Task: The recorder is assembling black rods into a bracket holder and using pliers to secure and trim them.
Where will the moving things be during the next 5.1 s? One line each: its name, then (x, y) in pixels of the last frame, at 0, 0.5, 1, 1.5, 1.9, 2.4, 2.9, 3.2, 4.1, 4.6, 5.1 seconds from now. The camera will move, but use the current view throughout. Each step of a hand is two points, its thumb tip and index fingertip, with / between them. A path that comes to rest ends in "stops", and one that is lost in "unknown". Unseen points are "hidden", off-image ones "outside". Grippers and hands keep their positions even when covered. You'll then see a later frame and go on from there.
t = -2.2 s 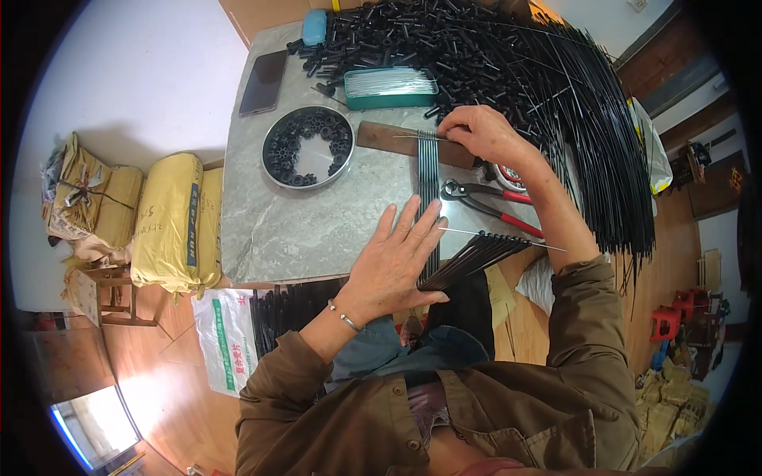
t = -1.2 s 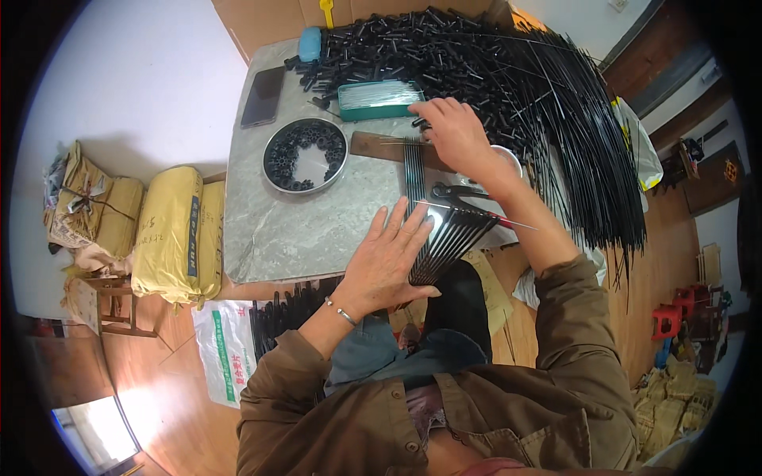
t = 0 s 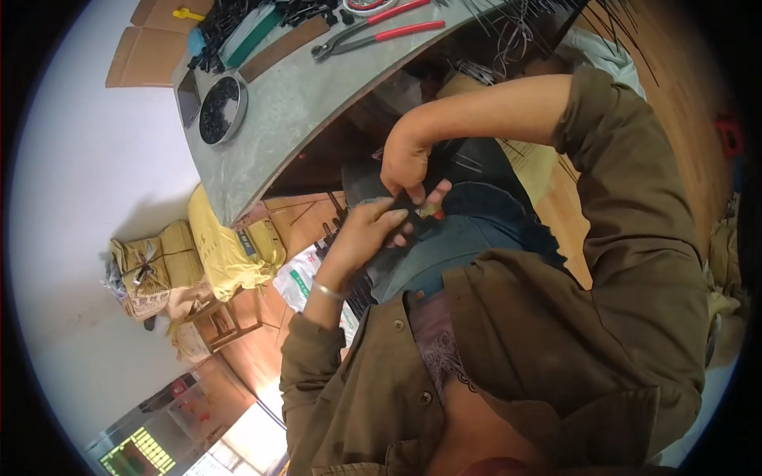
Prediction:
bundle of wired black rods: (406, 207) (363, 132) (361, 155) (397, 152) (468, 208) (428, 195) (426, 198) (421, 181) (431, 137) (434, 140) (440, 149)
left hand: (398, 211)/(401, 210) (370, 133)/(383, 139) (375, 159)/(385, 153) (394, 134)/(408, 134) (392, 151)/(400, 144) (406, 142)/(402, 119) (402, 161)/(396, 126) (382, 144)/(377, 118) (221, 4)/(215, 6) outside/(221, 1) outside
right hand: (423, 203)/(429, 199) (437, 250)/(435, 236) (438, 235)/(436, 222) (448, 200)/(434, 200) (498, 76)/(275, 254) (420, 114)/(432, 116) (419, 184)/(404, 182) (399, 164)/(385, 168) (417, 135)/(408, 142) (419, 138)/(405, 147) (416, 144)/(408, 147)

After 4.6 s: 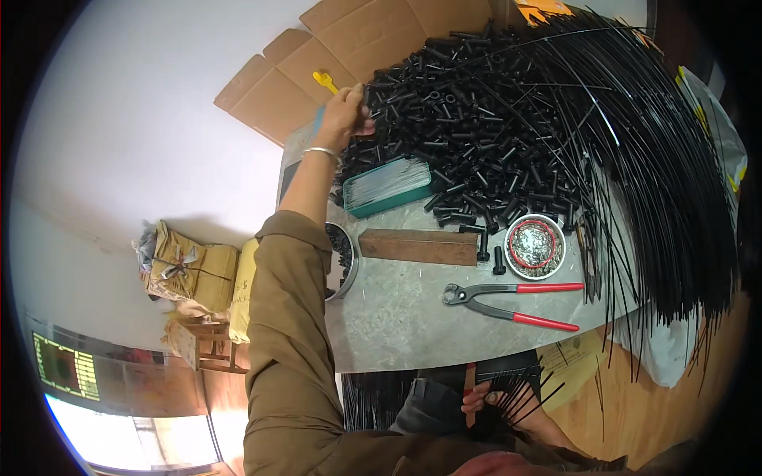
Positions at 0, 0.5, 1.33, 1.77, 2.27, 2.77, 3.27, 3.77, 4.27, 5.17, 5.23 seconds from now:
bundle of wired black rods: (500, 399) (499, 413) (455, 451) (447, 455) (449, 455) (451, 452) (451, 450) (452, 449) (448, 452) stops
black plastic flared sleeve: hidden (364, 91) (401, 397) (390, 401) (388, 402) (393, 399) (394, 398) (394, 396) (391, 400) (391, 412) (392, 412)
left hand: (368, 85)/(370, 98) (390, 92)/(388, 95) (423, 396)/(432, 381) (416, 401)/(423, 383) (417, 401)/(418, 385) (423, 399)/(423, 384) (423, 397)/(426, 383) (425, 396)/(425, 383) (425, 404)/(423, 392) (429, 416)/(427, 401) (428, 416)/(426, 400)
right hand: (489, 394)/(473, 390) (484, 402)/(476, 396) (448, 427)/(438, 413) (439, 433)/(429, 419) (440, 432)/(434, 425) (444, 431)/(436, 420) (444, 429)/(438, 422) (444, 427)/(437, 419) (439, 430)/(435, 415) (436, 428)/(436, 422) (434, 428)/(434, 421)

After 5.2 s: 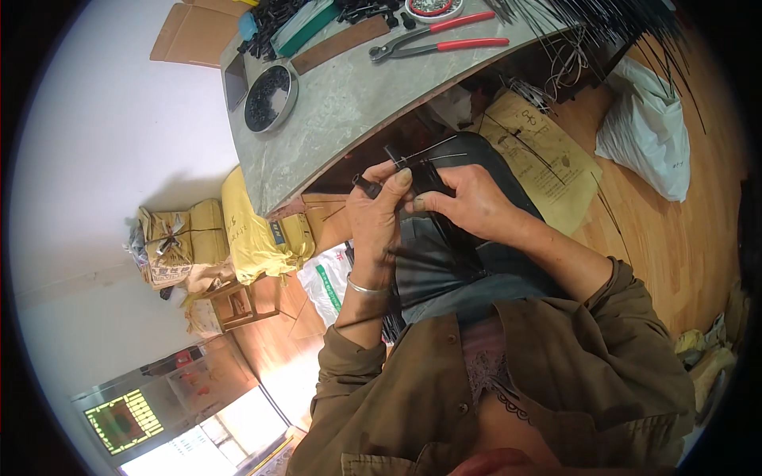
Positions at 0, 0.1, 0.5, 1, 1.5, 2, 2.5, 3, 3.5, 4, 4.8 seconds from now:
black plastic notched holder: (396, 158) (399, 158) (396, 168) (398, 173) (395, 171) (401, 173) stops
black plastic flared sleeve: (367, 186) (367, 185) (369, 191) (369, 197) (369, 201) (375, 201) stops
left hand: (407, 173)/(400, 165) (406, 173)/(400, 164) (398, 180)/(398, 167) (403, 186)/(403, 170) (401, 183)/(398, 167) (406, 190)/(404, 171) (404, 194)/(404, 171) (405, 190)/(410, 168) (403, 190)/(409, 167) (402, 197)/(410, 171) (404, 190)/(410, 171)
right hand: (426, 197)/(425, 195) (424, 199)/(423, 197) (418, 195)/(422, 212) (417, 196)/(426, 213) (414, 203)/(439, 217) (419, 200)/(427, 214) (422, 197)/(422, 206) (428, 198)/(415, 191) (425, 195)/(415, 192) (426, 199)/(417, 201) (425, 194)/(418, 201)

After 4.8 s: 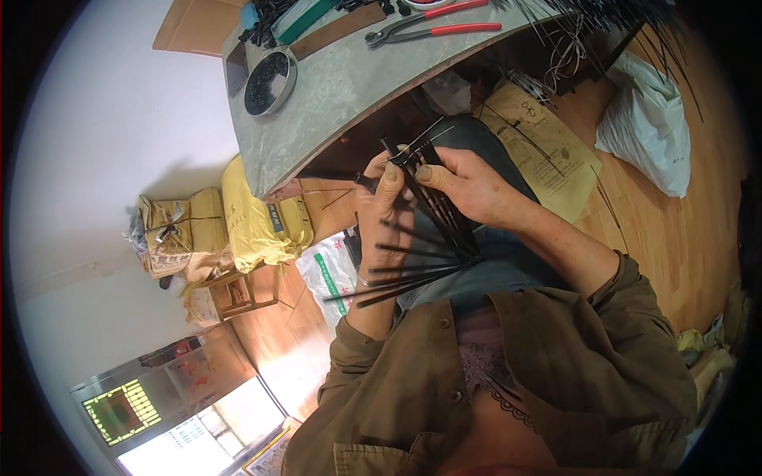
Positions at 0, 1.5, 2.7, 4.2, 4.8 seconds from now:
black plastic notched holder: (393, 152) (402, 137) (396, 146) (399, 158) (411, 122)
black plastic flared sleeve: (367, 182) (352, 108) (372, 120) (379, 131) (393, 94)
left hand: (393, 166)/(401, 150) (349, 105)/(374, 88) (359, 117)/(389, 107) (404, 176)/(398, 142) (420, 159)/(398, 129)
right hand: (415, 171)/(408, 180) (408, 171)/(405, 143) (406, 165)/(405, 159) (415, 175)/(395, 173) (412, 144)/(403, 136)

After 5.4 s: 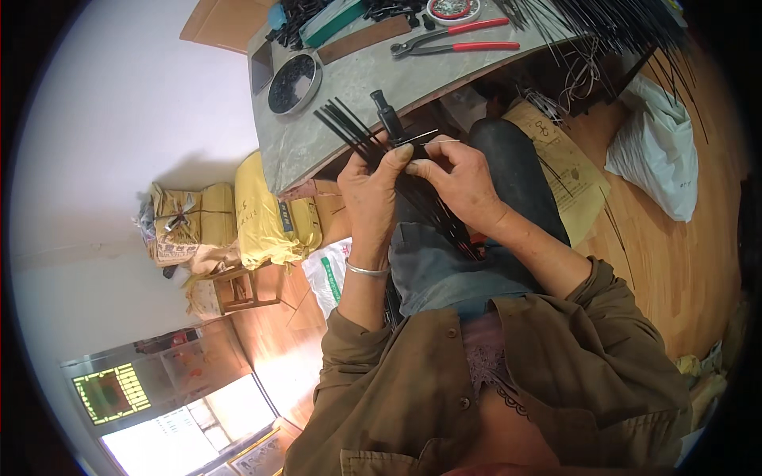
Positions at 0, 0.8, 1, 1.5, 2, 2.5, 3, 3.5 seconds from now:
black plastic notched holder: (400, 143) (391, 153) (394, 156) (400, 158) (413, 169) (400, 152) (387, 149) (396, 150)
black plastic flared sleeve: (386, 114) (376, 126) (376, 130) (379, 133) (394, 139) (386, 123) (371, 126) (383, 127)
left hand: (405, 149)/(395, 134) (398, 158)/(387, 143) (400, 160)/(392, 141) (393, 163)/(388, 143) (398, 171)/(408, 149) (381, 147)/(412, 140) (370, 148)/(401, 145) (387, 149)/(408, 143)
right hand: (416, 167)/(420, 154) (405, 175)/(422, 181) (405, 175)/(424, 183) (406, 175)/(430, 178) (416, 186)/(438, 182) (400, 175)/(406, 143) (409, 156)/(413, 156) (431, 143)/(432, 154)

